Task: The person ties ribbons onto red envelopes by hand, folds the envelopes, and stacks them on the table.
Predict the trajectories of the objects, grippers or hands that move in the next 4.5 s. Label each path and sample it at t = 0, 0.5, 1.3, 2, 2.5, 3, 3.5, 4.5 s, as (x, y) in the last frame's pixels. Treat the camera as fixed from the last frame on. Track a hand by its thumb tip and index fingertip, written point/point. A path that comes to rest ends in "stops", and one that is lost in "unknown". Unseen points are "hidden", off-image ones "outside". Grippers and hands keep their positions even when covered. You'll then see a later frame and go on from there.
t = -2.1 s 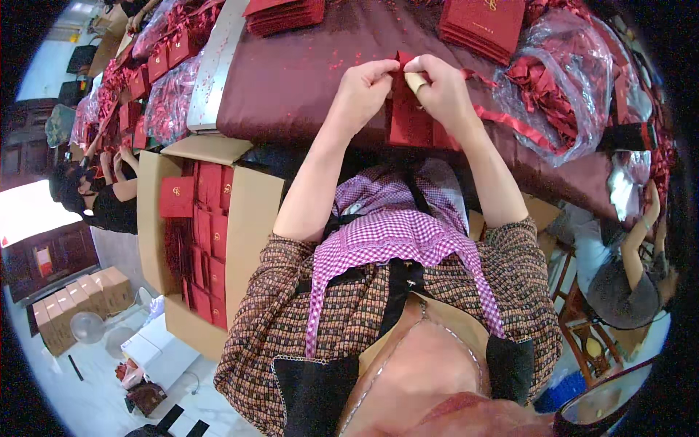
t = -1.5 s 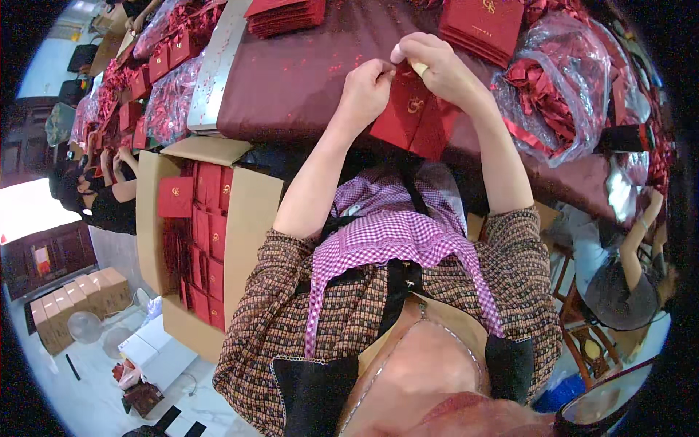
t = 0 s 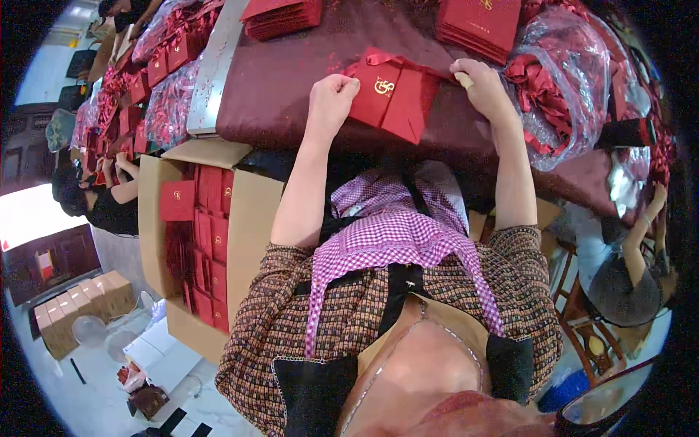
red paper gift envelope with gold logo: (392, 98) (392, 96) (388, 85) (389, 84) (389, 86) (389, 85) (386, 85) (393, 72)
red satin ribbon: (413, 66) (424, 62) (401, 60) (397, 62) (397, 64) (396, 63) (389, 64) (389, 55)
left hand: (357, 84)/(352, 86) (354, 89)/(358, 84) (352, 90)/(354, 81) (360, 100)/(363, 86) (358, 98)/(357, 83) (358, 98)/(359, 83) (360, 97)/(359, 81) (364, 96)/(364, 77)
right hand: (456, 76)/(454, 72) (474, 56)/(469, 49) (444, 85)/(432, 64) (410, 109)/(409, 94) (400, 106)/(407, 98) (405, 105)/(407, 98) (393, 100)/(398, 92) (383, 97)/(383, 91)

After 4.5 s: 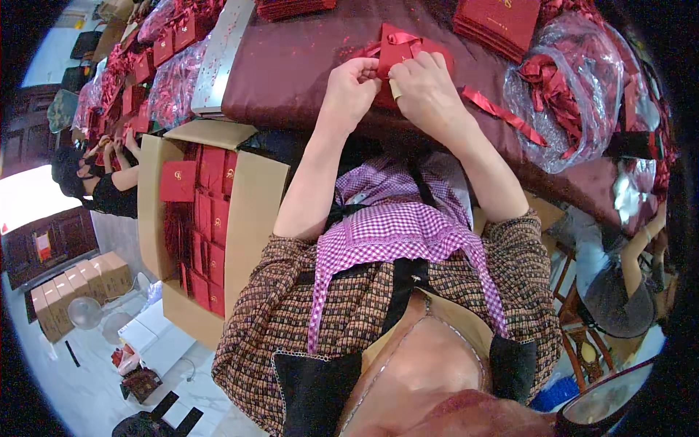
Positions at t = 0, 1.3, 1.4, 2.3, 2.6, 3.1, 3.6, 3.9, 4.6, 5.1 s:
red paper gift envelope with gold logo: (411, 60) (411, 68) (417, 67) (424, 99) (426, 128) (429, 115) (414, 96) (414, 104) (360, 60) (318, 45)
red satin ribbon: (408, 43) (413, 45) (417, 47) (398, 66) (409, 105) (382, 77) (412, 65) (410, 70) (339, 29) (272, 8)
red satin ribbon: (502, 115) (502, 115) (502, 115) (502, 115) (502, 115) (502, 115) (502, 115) (502, 115) (497, 127) (496, 77)
left hand: (380, 81)/(380, 63) (378, 79)/(381, 67) (381, 81)/(385, 70) (392, 83)/(392, 79) (391, 87)/(397, 85) (325, 53)/(333, 55) (380, 77)/(394, 72) (381, 83)/(393, 79) (320, 50)/(320, 39) (323, 29)/(311, 20)
right hand: (399, 84)/(400, 78) (401, 80)/(405, 72) (404, 80)/(407, 76) (414, 75)/(403, 62) (416, 91)/(411, 88) (426, 76)/(424, 72) (435, 32)/(433, 27) (434, 46)/(435, 53) (468, 134)/(473, 116) (498, 82)/(506, 62)

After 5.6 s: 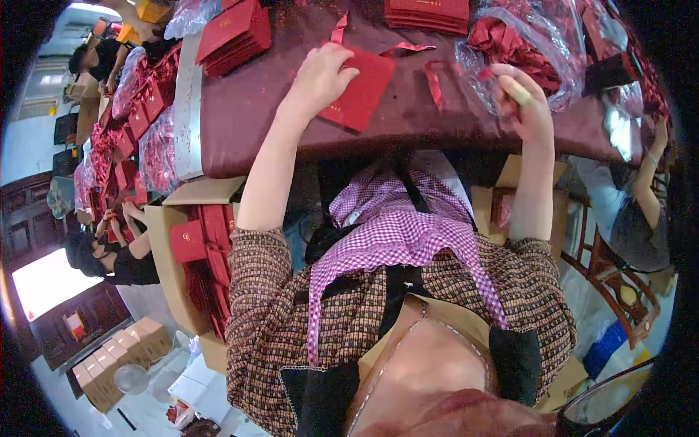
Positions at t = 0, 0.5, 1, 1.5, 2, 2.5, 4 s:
red paper gift envelope with gold logo: (352, 90) (335, 90) (324, 97) (328, 97) (353, 102) (360, 104) (364, 99)
red satin ribbon: (377, 46) (371, 39) (311, 38) (292, 58) (306, 66) (315, 61) (318, 59)
red satin ribbon: (453, 74) (477, 58) (426, 65) (436, 67) (416, 44) (455, 99) (457, 103)
left hand: (355, 70)/(351, 53) (344, 68)/(328, 49) (310, 71)/(287, 72) (297, 82)/(296, 82) (318, 93)/(318, 84) (329, 90)/(328, 78) (339, 86)/(333, 74)
right hand: (505, 79)/(493, 65) (528, 41)/(504, 9) (459, 98)/(451, 94) (444, 39)/(460, 42) (411, 40)/(414, 37) (365, 82)/(357, 76) (346, 79)/(348, 76)

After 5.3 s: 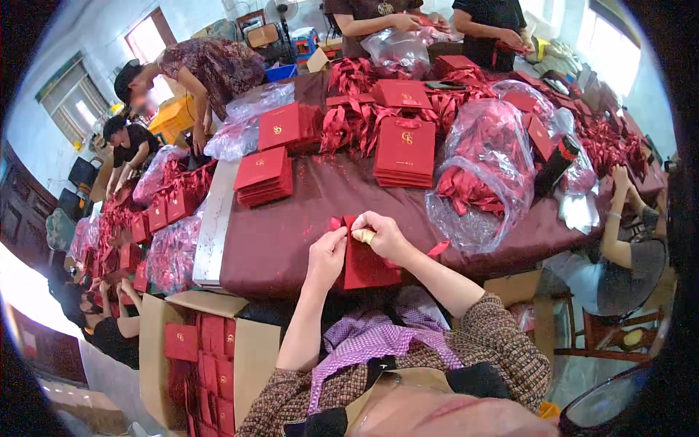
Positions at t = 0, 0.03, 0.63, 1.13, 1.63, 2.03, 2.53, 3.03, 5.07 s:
red paper gift envelope with gold logo: (369, 260) (370, 260) (370, 263) (363, 258) (361, 252) (355, 243) (362, 236) (367, 235) (367, 229)
red satin ribbon: (335, 224) (336, 224) (338, 218) (352, 207) (342, 207) (330, 202) (330, 204) (333, 205) (336, 203)
red satin ribbon: (410, 258) (410, 258) (389, 262) (349, 228) (365, 232) (366, 230) (367, 218) (368, 221) (356, 223)
left hand: (343, 238)/(343, 228) (344, 238)/(344, 228) (343, 237)/(343, 235) (302, 226)/(306, 223) (333, 247)/(326, 248) (325, 240)/(318, 240) (331, 244)/(333, 241) (342, 252)/(337, 241) (347, 247)/(346, 235)
right hand: (356, 233)/(357, 229) (357, 233)/(357, 230) (356, 234)/(348, 229) (366, 219)/(365, 217) (370, 207)/(364, 194) (405, 248)/(407, 242) (423, 229)/(412, 217) (398, 239)/(400, 234) (358, 249)/(361, 244)

